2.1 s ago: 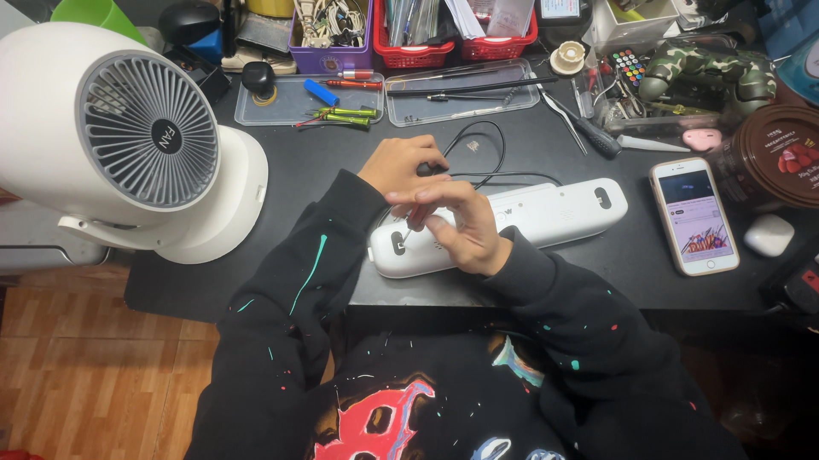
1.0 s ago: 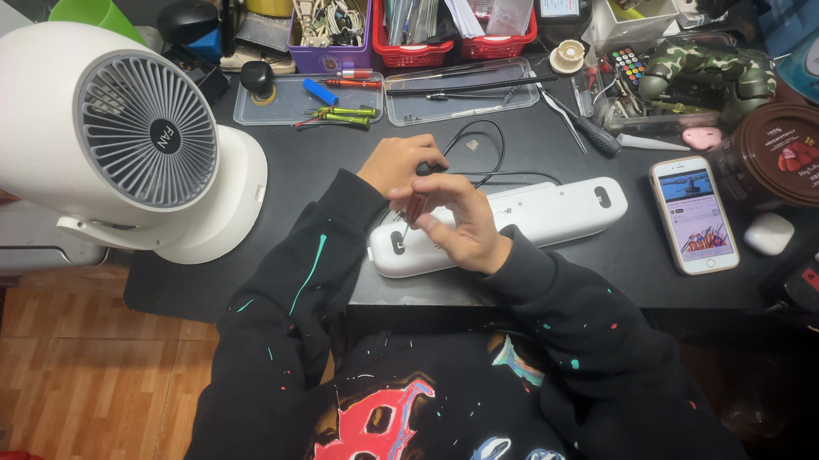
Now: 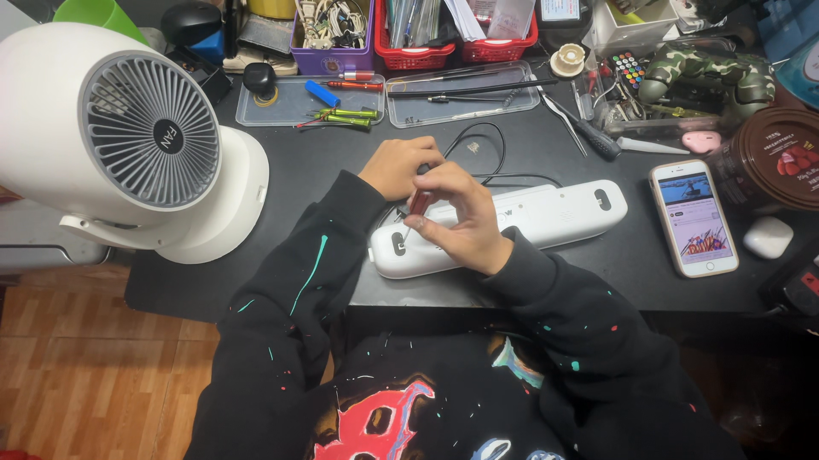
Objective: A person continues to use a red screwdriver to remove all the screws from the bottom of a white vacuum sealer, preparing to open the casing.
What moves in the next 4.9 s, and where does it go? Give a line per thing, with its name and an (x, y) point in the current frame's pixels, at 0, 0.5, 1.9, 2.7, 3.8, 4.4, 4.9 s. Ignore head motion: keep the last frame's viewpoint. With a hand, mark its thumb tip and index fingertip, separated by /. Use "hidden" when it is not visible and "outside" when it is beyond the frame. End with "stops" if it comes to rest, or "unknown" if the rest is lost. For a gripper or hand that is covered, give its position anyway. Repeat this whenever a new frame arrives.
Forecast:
right hand: (408, 217)/(414, 179) (413, 217)/(415, 174) (408, 227)/(411, 195) (408, 229)/(410, 202) (422, 217)/(413, 182) (414, 223)/(409, 186) (408, 228)/(402, 199)

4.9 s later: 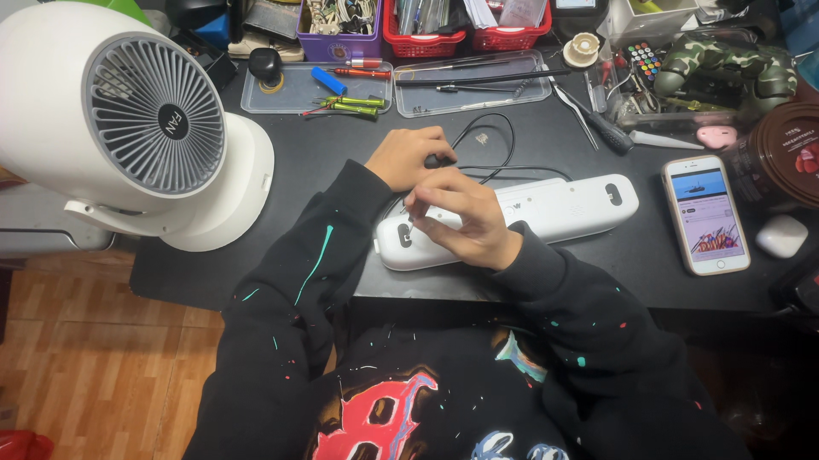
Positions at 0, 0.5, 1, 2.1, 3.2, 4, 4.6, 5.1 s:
red screwdriver: (417, 211) (419, 211) (421, 205) (424, 201) (517, 117) (432, 193) stops
right hand: (417, 220)/(412, 190) (417, 225)/(416, 191) (425, 212)/(414, 178) (423, 212)/(424, 174) (527, 120)/(565, 73) (425, 209)/(441, 167) (423, 208)/(437, 166) (429, 203)/(448, 160)

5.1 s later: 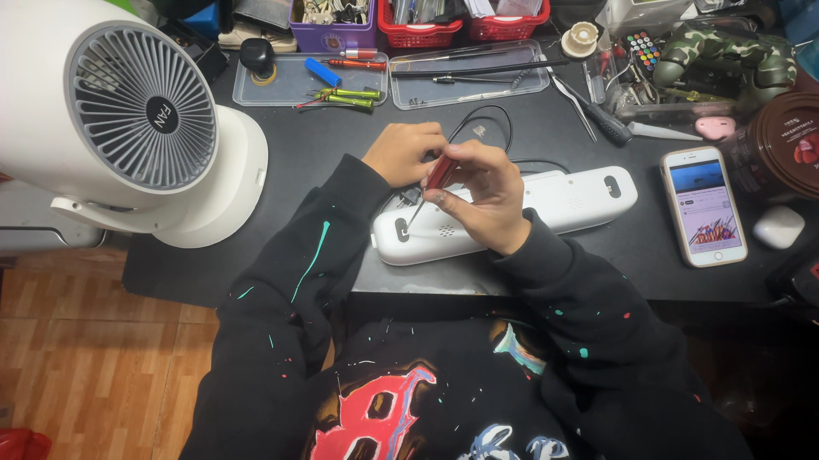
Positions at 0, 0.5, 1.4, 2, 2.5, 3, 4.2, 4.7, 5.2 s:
red screwdriver: (434, 183) (429, 185) (419, 203) (407, 210) (414, 205) (414, 199) (415, 197) (417, 187) (413, 194)
left hand: (455, 161)/(442, 158) (455, 161)/(444, 157) (452, 160)/(448, 156) (453, 158)/(448, 156) (451, 162)/(446, 156) (451, 162)/(444, 157) (448, 168)/(445, 155) (406, 149)/(407, 153) (369, 191)/(384, 195)
right hand: (427, 196)/(446, 152) (423, 199)/(439, 157) (414, 211)/(423, 166) (403, 219)/(399, 189) (411, 212)/(403, 180) (416, 205)/(405, 170) (417, 203)/(410, 165) (413, 198)/(415, 145) (407, 206)/(413, 164)

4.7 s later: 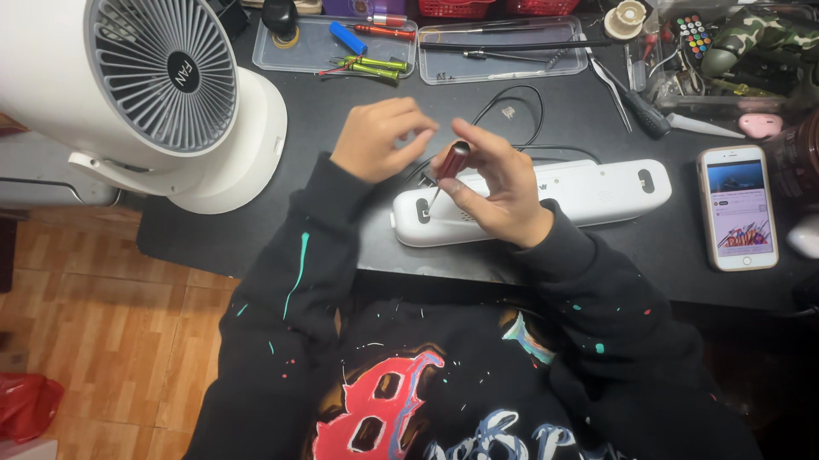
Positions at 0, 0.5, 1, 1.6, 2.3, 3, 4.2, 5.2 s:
red screwdriver: (448, 170) (443, 177) (448, 163) (449, 159) (452, 153) (459, 139) (469, 135) (555, 96)
left hand: (435, 128)/(435, 132) (393, 170)/(408, 176) (399, 198)/(412, 187) (418, 219)/(420, 202) (418, 219)/(420, 212) (413, 215)/(424, 215) (425, 208)/(425, 210) (427, 205)/(439, 200)
right hand: (442, 181)/(450, 124) (435, 189)/(447, 145) (460, 171)/(461, 120) (461, 166)/(464, 115) (455, 161)/(467, 112) (457, 136)/(472, 94) (466, 134)/(489, 90) (567, 89)/(610, 46)

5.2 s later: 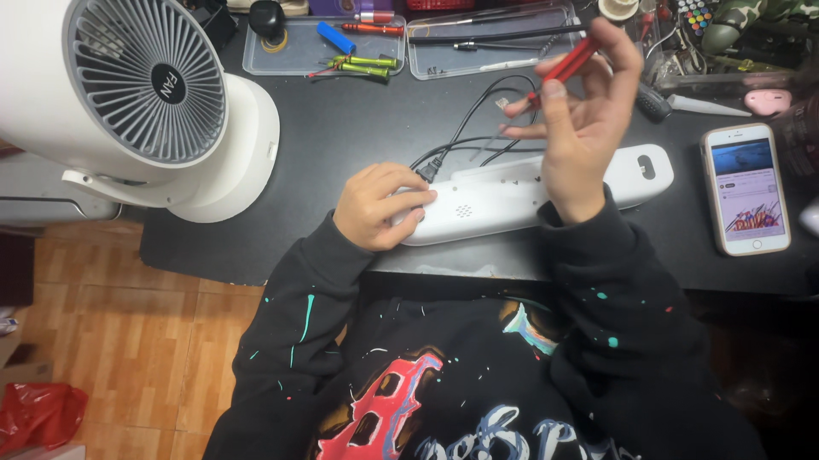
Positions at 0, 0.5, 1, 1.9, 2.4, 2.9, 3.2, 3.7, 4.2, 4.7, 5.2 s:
red screwdriver: (543, 84) (610, 129) (640, 143) (640, 150) (636, 153) (628, 157) (608, 167) (701, 159) (667, 182) (667, 190) (667, 190)
left hand: (420, 203)/(432, 197) (428, 193)/(433, 195) (431, 171)/(436, 171) (423, 66)/(433, 57) (427, 70)/(433, 70) (428, 74)/(434, 74) (428, 75)/(433, 76) stops
right hand: (554, 76)/(597, 28) (622, 113)/(661, 74) (655, 132)/(698, 97) (650, 142)/(691, 107) (645, 147)/(688, 110) (634, 152)/(671, 119) (611, 161)/(633, 136) (691, 148)/(705, 118) (665, 165)/(674, 139) (763, 189)/(741, 157) (793, 235)/(772, 225)

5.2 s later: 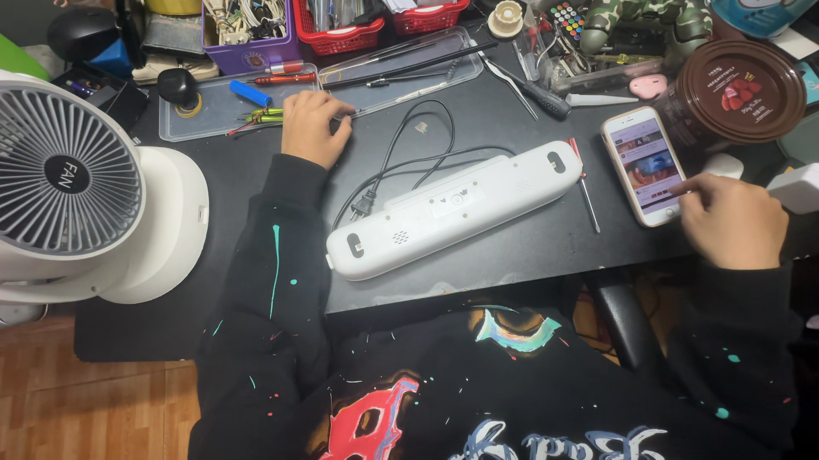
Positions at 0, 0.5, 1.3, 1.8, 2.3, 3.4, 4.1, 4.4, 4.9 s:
white smartphone: (646, 166) (646, 166) (650, 163) (658, 156) stops
right hand: (696, 198)/(679, 192) (679, 196)/(674, 178) (629, 206)/(687, 154) (635, 196)/(696, 155) (635, 195)/(693, 152) (640, 189)/(682, 154) (640, 188)/(673, 168) (641, 190)/(698, 148) (640, 189)/(677, 169)

